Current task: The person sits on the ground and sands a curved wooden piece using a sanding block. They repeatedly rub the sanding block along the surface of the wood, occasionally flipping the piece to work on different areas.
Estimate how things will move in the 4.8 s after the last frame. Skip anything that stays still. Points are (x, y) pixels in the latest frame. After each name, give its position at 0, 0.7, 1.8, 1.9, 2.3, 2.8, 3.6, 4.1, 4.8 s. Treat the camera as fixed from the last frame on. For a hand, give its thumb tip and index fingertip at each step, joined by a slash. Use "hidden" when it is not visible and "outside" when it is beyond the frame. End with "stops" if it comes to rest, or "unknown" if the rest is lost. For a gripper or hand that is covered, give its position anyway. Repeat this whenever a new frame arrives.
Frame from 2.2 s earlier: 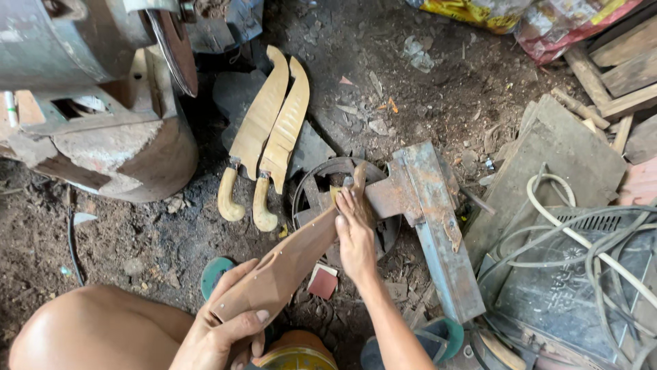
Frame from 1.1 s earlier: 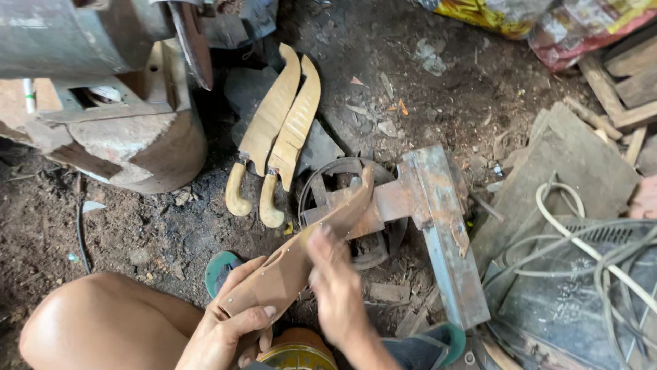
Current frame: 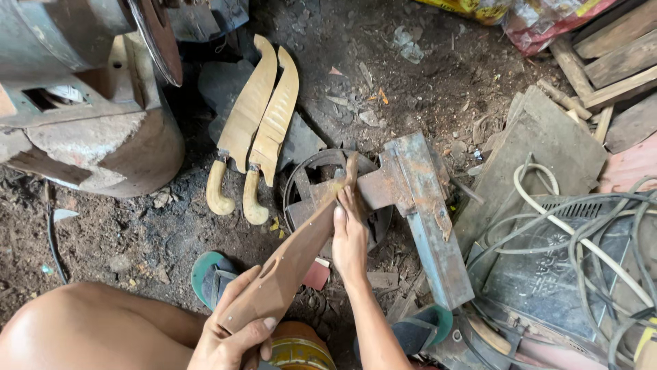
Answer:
curved brown wooden sheath: (293, 257) (336, 230) (346, 185) (348, 187) (343, 192) (318, 202) (358, 189) (338, 184) (342, 193)
yellow and grey sanding block: (339, 182) hidden hidden hidden hidden (345, 237) stops
grey sandpaper sanding block: hidden hidden hidden hidden hidden (507, 275) (426, 284) (311, 297) (321, 266)
left hand: (270, 324)/(260, 274) (310, 301)/(300, 258) (314, 188)/(360, 192) (320, 188)/(363, 191) (316, 194)/(342, 179) (292, 211)/(325, 213) (328, 195)/(356, 185) (313, 188)/(353, 195) (312, 205)/(356, 207)
right hand: (325, 237)/(325, 212) (335, 273)/(352, 235) (463, 266)/(478, 267) (458, 269)/(478, 270) (456, 259)/(474, 268) (502, 277)/(507, 279) (339, 254)/(358, 210) (302, 276)/(341, 225) (331, 266)/(346, 223)

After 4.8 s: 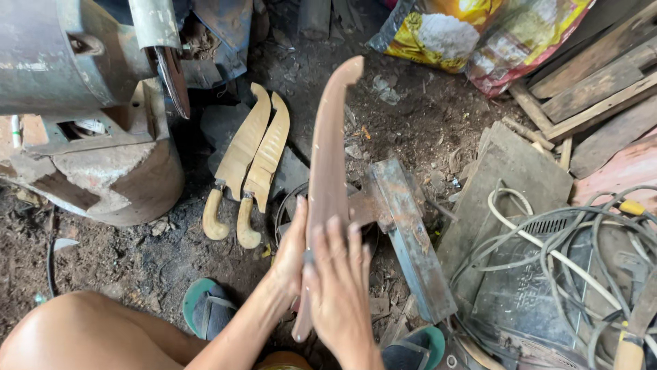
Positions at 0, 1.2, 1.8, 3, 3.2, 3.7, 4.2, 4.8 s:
curved brown wooden sheath: (327, 195) (330, 213) (364, 237) (366, 245) (353, 235) (354, 233) (340, 231) (335, 227)
grey sandpaper sanding block: (311, 257) (341, 211) (391, 188) (385, 172) (382, 167) (401, 159) hidden hidden
left hand: (302, 203)/(340, 208) (300, 241)/(334, 243) (330, 271)/(355, 270) (318, 297)/(322, 279) (316, 268)/(320, 276) (323, 268)/(313, 281) (315, 263)/(309, 275) (311, 265)/(307, 275)
right hand: (320, 257)/(331, 220) (331, 240)/(356, 205) (381, 200)/(383, 183) (389, 180)/(390, 165) (369, 197)/(363, 175) (410, 180)/(386, 149) (376, 193)/(362, 173) (364, 175)/(350, 160)

